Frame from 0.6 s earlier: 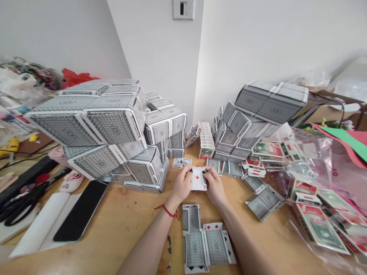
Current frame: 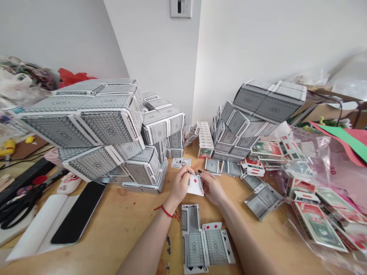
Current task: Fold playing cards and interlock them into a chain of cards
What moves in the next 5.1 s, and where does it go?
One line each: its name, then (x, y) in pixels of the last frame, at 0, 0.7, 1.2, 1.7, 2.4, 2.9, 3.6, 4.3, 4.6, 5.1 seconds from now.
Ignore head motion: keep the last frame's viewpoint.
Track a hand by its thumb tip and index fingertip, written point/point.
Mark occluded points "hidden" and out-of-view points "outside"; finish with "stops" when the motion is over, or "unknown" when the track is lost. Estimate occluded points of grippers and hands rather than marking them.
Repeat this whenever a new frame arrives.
folded red diamond playing cards: (196, 184) (193, 181) (193, 181) (195, 177) (191, 172) (193, 180) (194, 177) (194, 179) stops
left hand: (190, 176)/(193, 178) (195, 173)/(194, 174) (189, 172)/(191, 177) (194, 172)/(194, 171) (187, 170)/(189, 171) (188, 172)/(191, 175) stops

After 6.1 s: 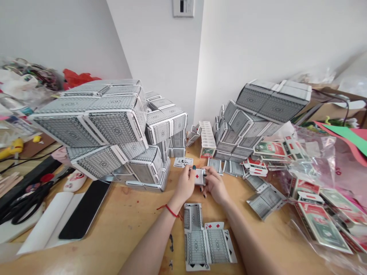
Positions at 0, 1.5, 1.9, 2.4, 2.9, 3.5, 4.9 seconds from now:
folded red diamond playing cards: (199, 176) (199, 184) (196, 182) (195, 185) (194, 185) (196, 171) (200, 175)
left hand: (194, 171)/(195, 173) (198, 174)/(198, 181) (201, 176)/(199, 178) (199, 173)/(201, 177) (198, 173)/(199, 176) (194, 172)/(194, 162) (186, 167)/(185, 159)
right hand: (204, 174)/(203, 171) (203, 179)/(195, 184) (198, 180)/(194, 186) (198, 180)/(193, 181) (195, 182)/(190, 183) (198, 174)/(201, 172) (206, 172)/(199, 174)

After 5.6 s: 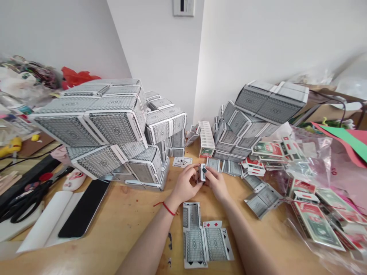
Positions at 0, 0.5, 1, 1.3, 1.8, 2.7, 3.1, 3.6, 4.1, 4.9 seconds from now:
left hand: (200, 182)/(199, 181) (196, 181)/(195, 182) (196, 182)/(195, 183) (197, 181)/(199, 180) (194, 169)/(197, 177) (201, 182)/(197, 163) (198, 181)/(199, 164) (195, 179)/(198, 164) (195, 179)/(199, 165) (199, 180)/(199, 164)
right hand: (205, 172)/(200, 167) (203, 173)/(200, 166) (201, 175)/(197, 170) (199, 175)/(199, 168) (202, 175)/(207, 162) (206, 175)/(207, 160) (207, 174)/(204, 161) (204, 172)/(203, 179) stops

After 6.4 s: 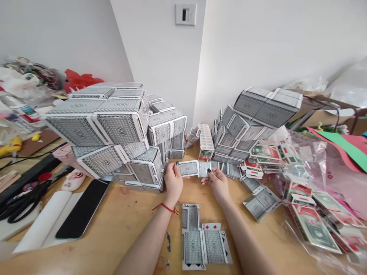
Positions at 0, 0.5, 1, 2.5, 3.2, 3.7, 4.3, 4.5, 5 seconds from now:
folded red diamond playing cards: (205, 169) (206, 169) (206, 168) (207, 172) (202, 174) (201, 176) (186, 176) (186, 178) (192, 178)
joker playing card with grey back: (188, 168) (187, 167) (188, 166) (192, 171) (193, 173) (195, 168) (188, 165) (189, 166) (199, 171)
left hand: (177, 166)/(179, 164) (178, 166)/(180, 164) (179, 166)/(180, 164) (182, 167)/(183, 166) (190, 169)/(191, 171) (195, 173)/(195, 172) (180, 165)/(186, 166) (184, 170)/(189, 169) (192, 174)/(193, 168)
right hand: (209, 171)/(210, 171) (210, 171)/(211, 171) (210, 171)/(211, 171) (205, 174)/(206, 164) (201, 177)/(200, 167) (204, 174)/(204, 169) (209, 173)/(219, 163) (208, 173)/(213, 165) (208, 173)/(214, 166)

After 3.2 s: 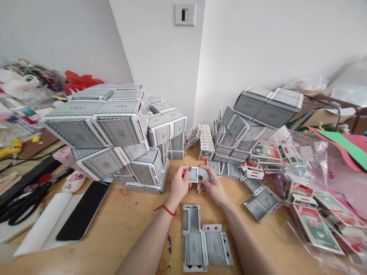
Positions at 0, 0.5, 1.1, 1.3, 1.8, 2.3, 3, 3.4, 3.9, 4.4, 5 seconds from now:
folded red diamond playing cards: (202, 175) (201, 177) (187, 177) (187, 178) (193, 179) (187, 175) (189, 178) (188, 177) (189, 179) stops
joker playing card with grey back: (194, 174) (195, 169) (188, 166) (189, 167) (199, 172) (193, 168) (196, 172) (194, 170) (196, 173) (197, 176) (196, 177)
folded grey card square: (214, 167) (214, 167) (214, 167) (213, 168) (212, 169) (205, 167) (206, 169) (202, 168) (207, 170) (204, 171) (201, 173)
left hand: (190, 170)/(191, 171) (195, 174)/(195, 173) (180, 165)/(186, 167) (185, 170)/(189, 170) (193, 175)/(194, 169) (187, 168)/(186, 164) (190, 172)/(191, 168) (188, 171)/(190, 166) (191, 173)/(193, 169) (191, 173)/(193, 168) (188, 172)/(191, 167)
right hand: (202, 178)/(201, 168) (204, 175)/(205, 170) (210, 173)/(219, 164) (208, 174)/(214, 165) (209, 174)/(215, 166) (212, 173)/(207, 166) (214, 175)/(208, 167) (206, 175)/(203, 167) (208, 172)/(210, 160) (207, 173)/(207, 162) (202, 175)/(204, 163)

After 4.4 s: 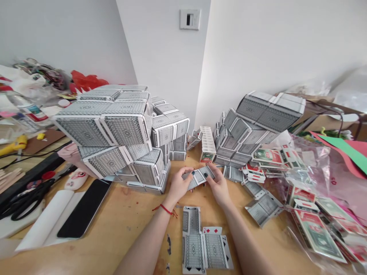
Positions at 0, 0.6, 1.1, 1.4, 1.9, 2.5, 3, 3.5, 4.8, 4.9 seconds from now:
folded grey card square: (206, 173) (203, 175) (203, 178) (203, 176) (204, 175) (206, 175) (203, 177) (204, 175) (201, 180) (201, 180)
left hand: (192, 175)/(194, 170) (189, 173)/(192, 169) (187, 174)/(191, 170) (188, 171)/(188, 165) (190, 172)/(190, 170) (188, 171)/(188, 170) (188, 173)/(188, 171) (191, 172)/(189, 167) (188, 173)/(189, 171) (188, 173)/(189, 171)
right hand: (208, 175)/(208, 164) (204, 177)/(206, 165) (201, 179)/(203, 170) (203, 176)/(204, 168) (204, 176)/(205, 170) (204, 176)/(205, 169) (203, 178)/(205, 168) (202, 178)/(205, 166) (210, 159)/(210, 148) (209, 157)/(208, 146)

